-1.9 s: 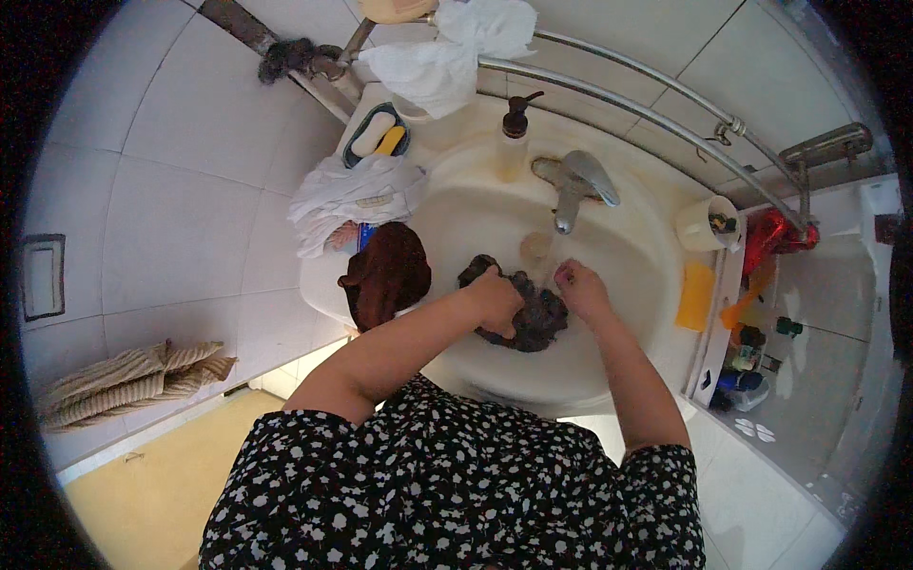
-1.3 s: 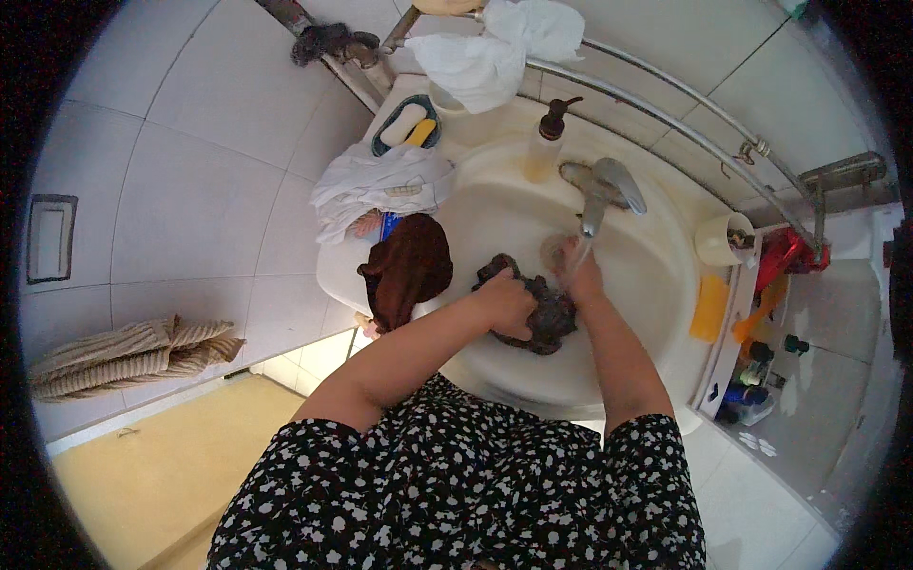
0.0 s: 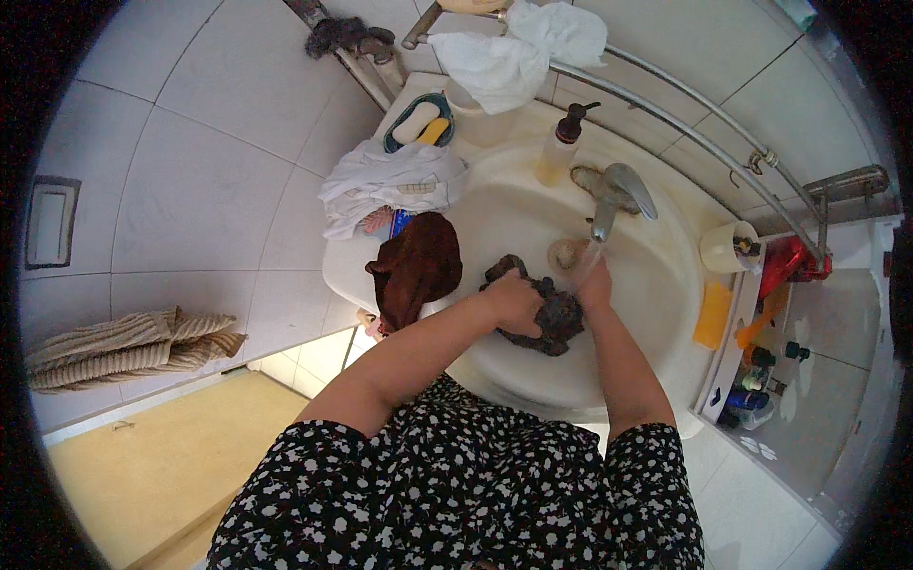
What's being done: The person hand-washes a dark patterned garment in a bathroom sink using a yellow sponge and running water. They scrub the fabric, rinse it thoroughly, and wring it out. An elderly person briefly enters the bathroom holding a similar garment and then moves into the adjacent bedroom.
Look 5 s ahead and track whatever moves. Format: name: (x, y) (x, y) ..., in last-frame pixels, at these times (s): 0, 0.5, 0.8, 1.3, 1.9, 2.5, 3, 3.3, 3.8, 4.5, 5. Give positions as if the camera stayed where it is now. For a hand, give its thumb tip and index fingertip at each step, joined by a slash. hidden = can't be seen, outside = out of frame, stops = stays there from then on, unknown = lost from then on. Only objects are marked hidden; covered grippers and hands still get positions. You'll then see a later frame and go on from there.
dark patterned garment: (549, 313) (550, 313) (571, 300) (559, 281) (562, 290) (561, 280) (555, 280) (567, 272) (554, 277) (567, 264) (570, 276)
left hand: (530, 336)/(523, 317) (533, 333)/(523, 316) (576, 302)/(580, 274) (549, 280)/(556, 246) (561, 260)/(555, 237) (567, 247)/(558, 230) (550, 276)/(555, 248) (562, 253)/(559, 234) (544, 283)/(548, 260) (548, 237)/(579, 246) (516, 257)/(507, 220)
right hand: (570, 262)/(582, 245) (573, 258)/(579, 251) (607, 269)/(589, 271) (556, 283)/(577, 256) (587, 277)/(596, 266) (583, 257)/(592, 252) (564, 287)/(572, 272) (575, 273)/(588, 260) (565, 289)/(570, 269) (555, 314)/(575, 260) (627, 297)/(632, 259)

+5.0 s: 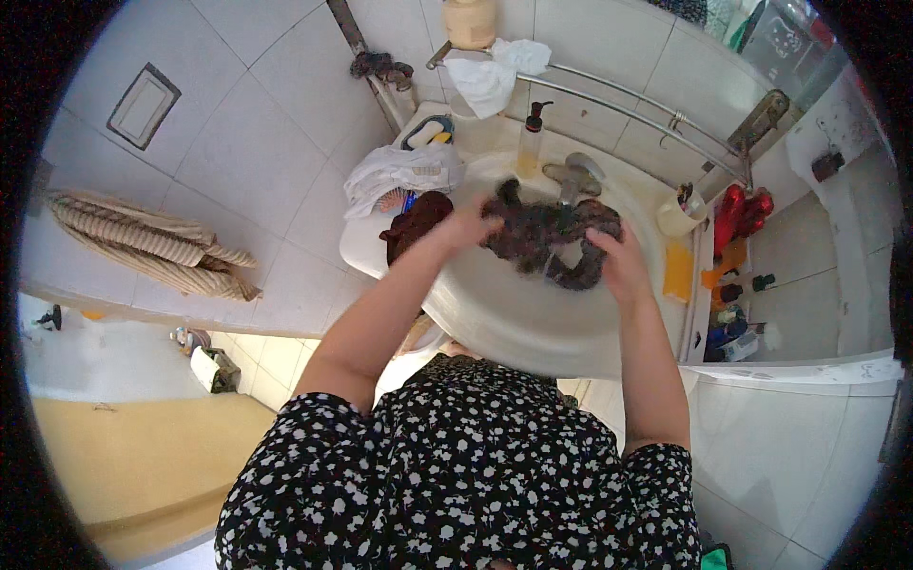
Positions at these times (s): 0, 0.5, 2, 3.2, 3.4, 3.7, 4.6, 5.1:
dark patterned garment: (545, 234) (606, 220) (575, 241) (543, 252) (532, 268) (536, 268) (531, 260) (536, 260)
left hand: (502, 225)/(494, 204) (559, 233)/(553, 207) (583, 229)/(590, 219) (531, 246)/(522, 234) (529, 220)/(560, 245) (535, 228)/(554, 239) (527, 232)/(533, 247) (528, 230)/(534, 237)
right hand: (590, 233)/(592, 211) (647, 222)/(651, 193) (591, 207)/(570, 204) (556, 277)/(569, 256) (528, 288)/(530, 263) (544, 248)/(558, 248) (532, 276)/(540, 258) (557, 252)/(567, 238)

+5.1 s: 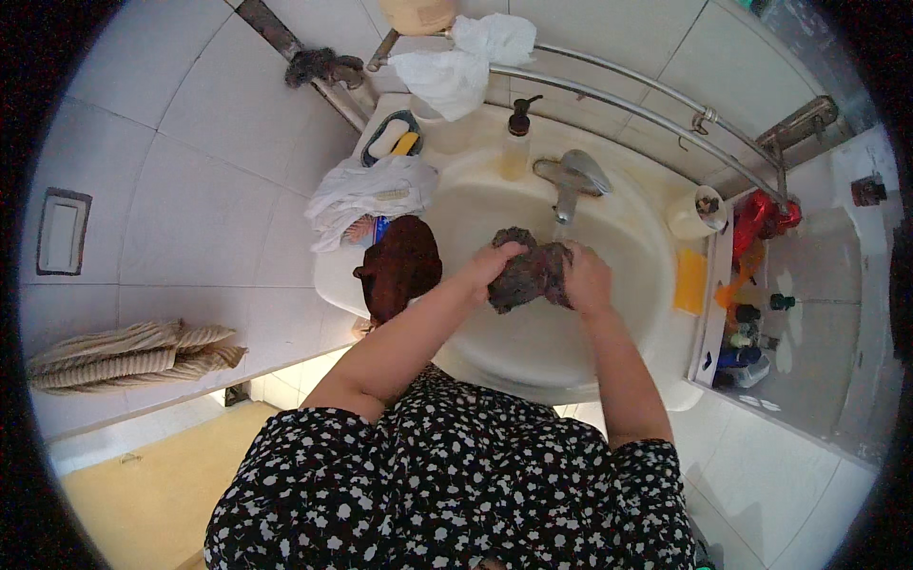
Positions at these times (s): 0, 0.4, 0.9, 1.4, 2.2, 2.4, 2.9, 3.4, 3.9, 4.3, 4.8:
dark patterned garment: (531, 272) (533, 266) (527, 240) (552, 204) (563, 268) (573, 283) (507, 230) (543, 245) (548, 271) (579, 279) (486, 293)
left hand: (519, 240)/(527, 244) (501, 286)/(515, 246) (481, 164)/(494, 158) (610, 133)/(624, 101) (547, 309)/(562, 246) (544, 272)/(559, 243) (495, 214)/(502, 196) (535, 224)/(528, 189) (520, 281)/(553, 201) (573, 308)/(565, 219) (488, 270)/(500, 277)
right hand: (554, 263)/(564, 244) (559, 303)/(562, 259) (638, 301)/(639, 268) (499, 286)/(518, 238) (579, 298)/(580, 242) (598, 334)/(606, 264) (591, 219)/(597, 169) (538, 273)/(566, 189) (561, 277)/(583, 204) (622, 244)/(604, 226) (558, 259)/(561, 252)

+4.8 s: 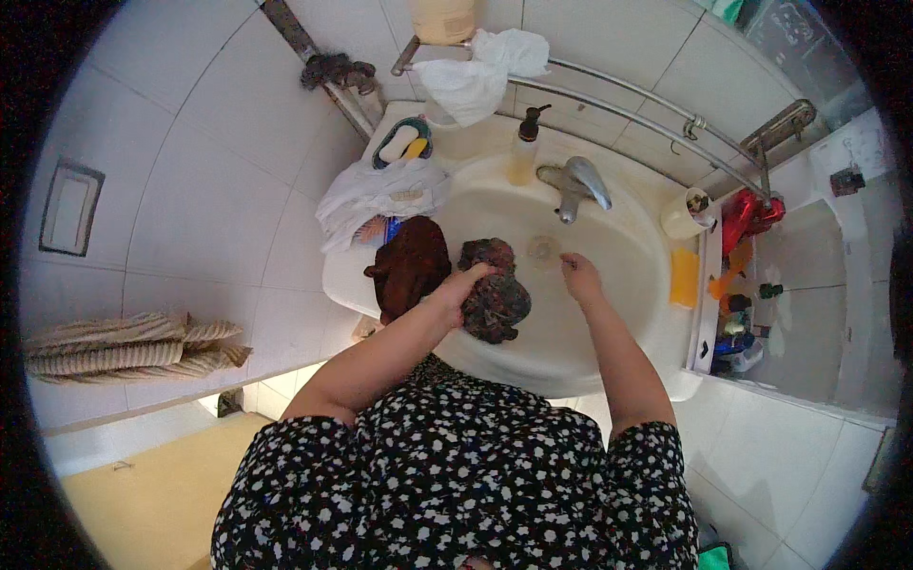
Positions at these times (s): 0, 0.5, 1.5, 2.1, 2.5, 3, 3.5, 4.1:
dark patterned garment: (494, 292) (493, 295) (517, 305) (551, 267) (550, 241) (566, 223) (555, 248) (563, 310)
left hand: (496, 269)/(506, 277) (496, 276)/(501, 286) (522, 284)/(543, 298) (535, 295)/(551, 239) (546, 250)/(542, 205) (550, 256)/(533, 195) (499, 221)/(558, 238) (567, 350)/(567, 346)
right hand: (559, 262)/(560, 255) (539, 258)/(539, 252) (568, 274)/(554, 250) (573, 292)/(578, 255) (590, 246)/(595, 192) (606, 239)/(551, 226) (582, 259)/(603, 249) (574, 258)/(563, 265)

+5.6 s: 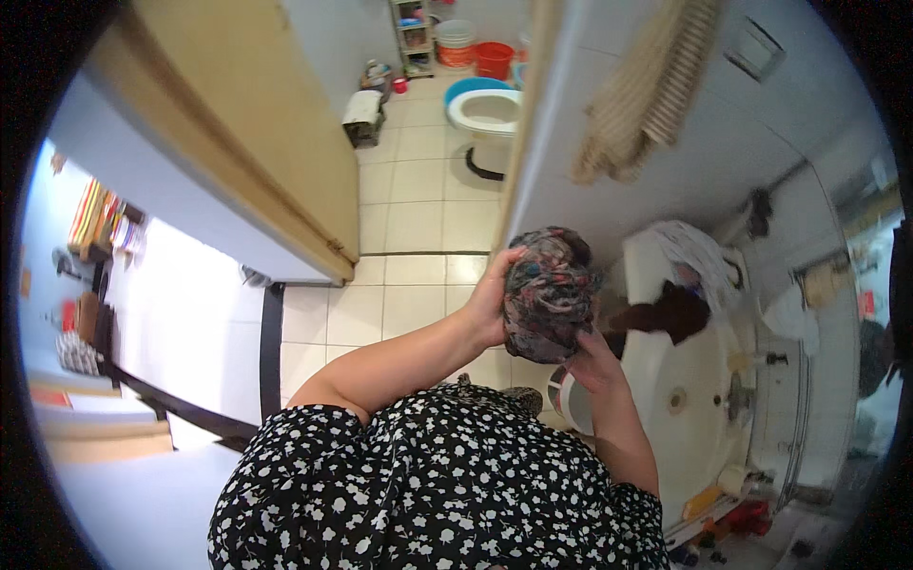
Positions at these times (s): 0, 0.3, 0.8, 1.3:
dark patterned garment: (549, 295) (385, 247) (295, 209) (231, 212)
left hand: (522, 245)/(562, 258) (330, 220)/(359, 214) (236, 224)/(248, 209) (158, 227)/(163, 214)
right hand: (580, 325)/(564, 302) (438, 263)/(441, 245) (370, 170)/(367, 165) (341, 172)/(338, 181)

